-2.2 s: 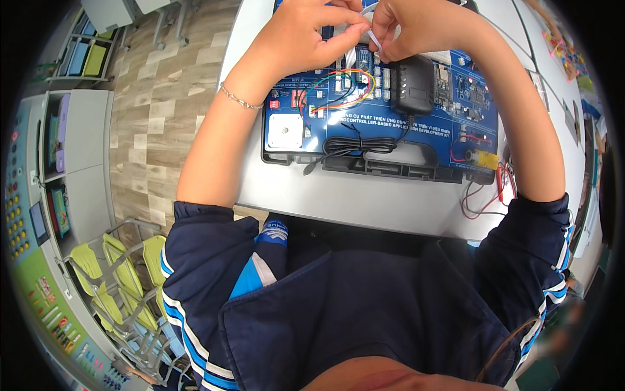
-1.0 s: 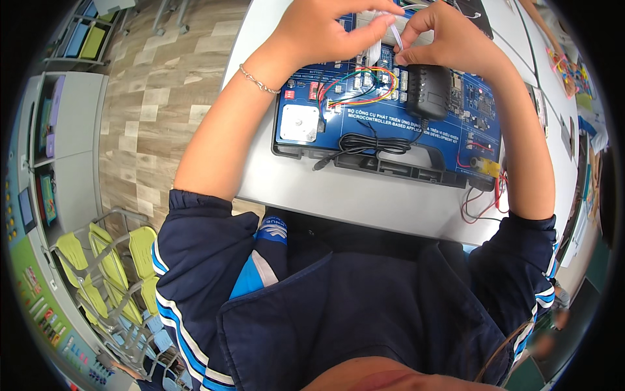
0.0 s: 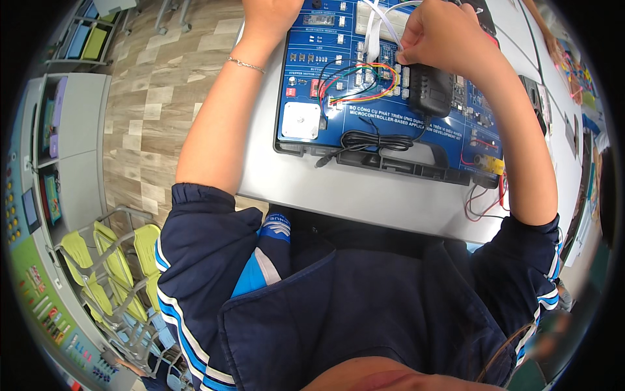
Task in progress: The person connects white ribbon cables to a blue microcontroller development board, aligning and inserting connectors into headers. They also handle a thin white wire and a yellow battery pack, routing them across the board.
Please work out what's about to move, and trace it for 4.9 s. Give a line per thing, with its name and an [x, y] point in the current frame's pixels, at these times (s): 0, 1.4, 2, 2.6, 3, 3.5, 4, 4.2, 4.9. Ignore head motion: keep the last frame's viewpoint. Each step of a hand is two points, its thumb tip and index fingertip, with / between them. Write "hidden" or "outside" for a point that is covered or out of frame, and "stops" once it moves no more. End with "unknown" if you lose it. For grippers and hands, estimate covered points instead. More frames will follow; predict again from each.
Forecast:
white ribbon cable: [376, 10] [364, 15] stops
thin white wire with connectors: hidden hidden outside outside [542, 91] [523, 109] [475, 149] [476, 154] [583, 141]
right hand: [407, 56]/[416, 52] outside outside outside [561, 57]/[547, 42] [498, 132]/[497, 107] [495, 110]/[495, 87] [487, 100]/[485, 88] [557, 109]/[547, 97]

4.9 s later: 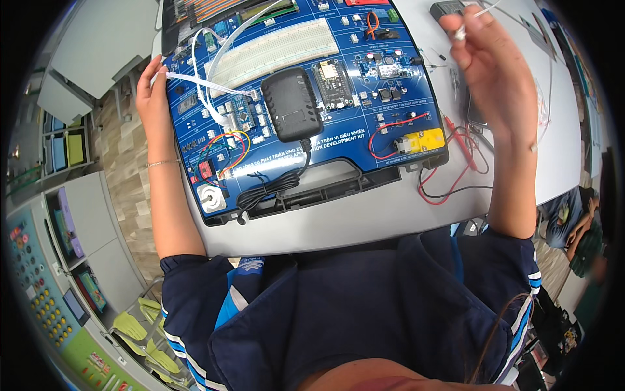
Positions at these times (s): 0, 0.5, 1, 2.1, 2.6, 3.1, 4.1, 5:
thin white wire with connectors: [542, 44] [479, 49] [490, 86] [483, 79] [493, 64] [463, 34] [496, 129] [467, 153]
left hand: [162, 68]/[160, 56] [161, 70]/[159, 58] [157, 77]/[156, 65] [145, 83]/[146, 75] [144, 82]/[145, 75] [145, 85]/[146, 76] [160, 72]/[162, 61] [163, 71]/[164, 59]
right hand: [483, 21]/[463, 14] [459, 67]/[435, 42] [455, 77]/[431, 56] [454, 82]/[437, 57] [461, 87]/[445, 69] [455, 87]/[441, 67] [413, 91]/[410, 73] [384, 97]/[373, 83]

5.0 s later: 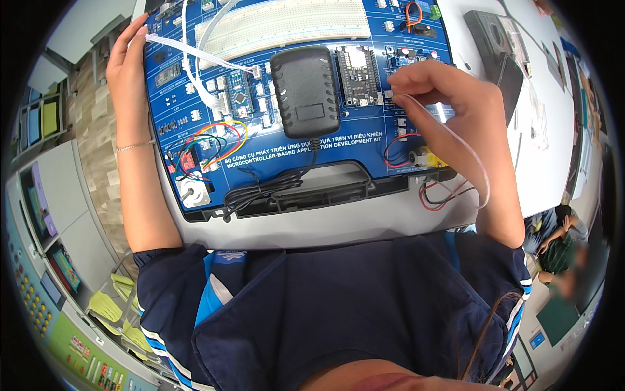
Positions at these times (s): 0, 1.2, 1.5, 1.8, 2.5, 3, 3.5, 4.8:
thin white wire with connectors: [485, 181] [454, 176] [486, 179] [515, 127] [516, 108] [516, 94] [510, 56] [500, 41]
left hand: [142, 30]/[145, 17] [142, 27]/[148, 14] [136, 30]/[141, 17] [132, 33]/[136, 20] [123, 42]/[127, 29] [134, 37]/[136, 24] [150, 26]/[153, 14] [142, 26]/[149, 17]
right hand: [407, 96]/[401, 79] [473, 157]/[450, 140] [495, 211]/[470, 200] [538, 167]/[518, 167] [554, 165]/[544, 186] [553, 154]/[540, 197] [551, 138]/[539, 160] [541, 95]/[536, 106]

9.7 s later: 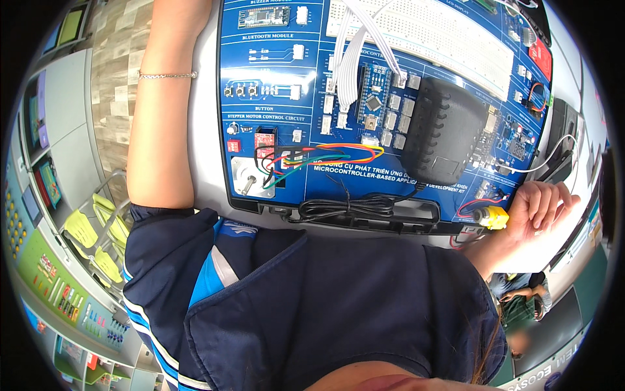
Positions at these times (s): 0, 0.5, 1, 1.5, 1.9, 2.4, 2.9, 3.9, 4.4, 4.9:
thin white wire with connectors: [573, 138] [572, 131] [571, 123] [569, 133] [573, 141] [585, 158] [578, 176] [577, 169] stops
right hand: [576, 196]/[566, 211] [576, 193]/[566, 204] [574, 197]/[567, 189] [572, 196]/[566, 188] [569, 191]/[565, 182] [557, 207]/[569, 180] [528, 187]/[548, 169] [535, 171]/[543, 163] [531, 167]/[537, 158] [528, 167]/[536, 158]

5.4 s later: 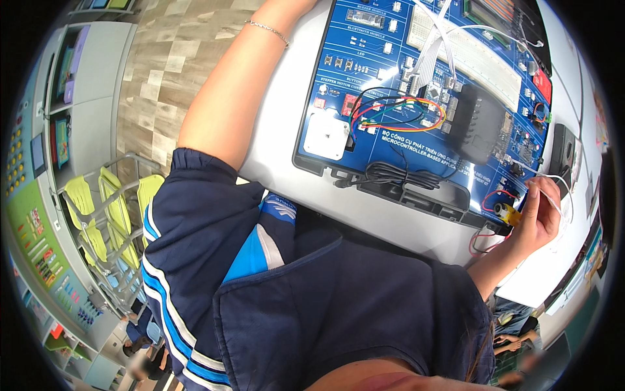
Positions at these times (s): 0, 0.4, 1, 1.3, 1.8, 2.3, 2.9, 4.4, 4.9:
thin white wire with connectors: [568, 190] [569, 194] [572, 205] [574, 193] [578, 190] [572, 203] [579, 191] [570, 219] [573, 204]
right hand: [531, 186]/[538, 178] [523, 184]/[532, 178] [516, 187]/[529, 180] [515, 190]/[528, 184] [514, 192]/[528, 188] [507, 196]/[523, 189] [511, 192]/[522, 184] [515, 207]/[529, 206] [508, 205]/[522, 201]

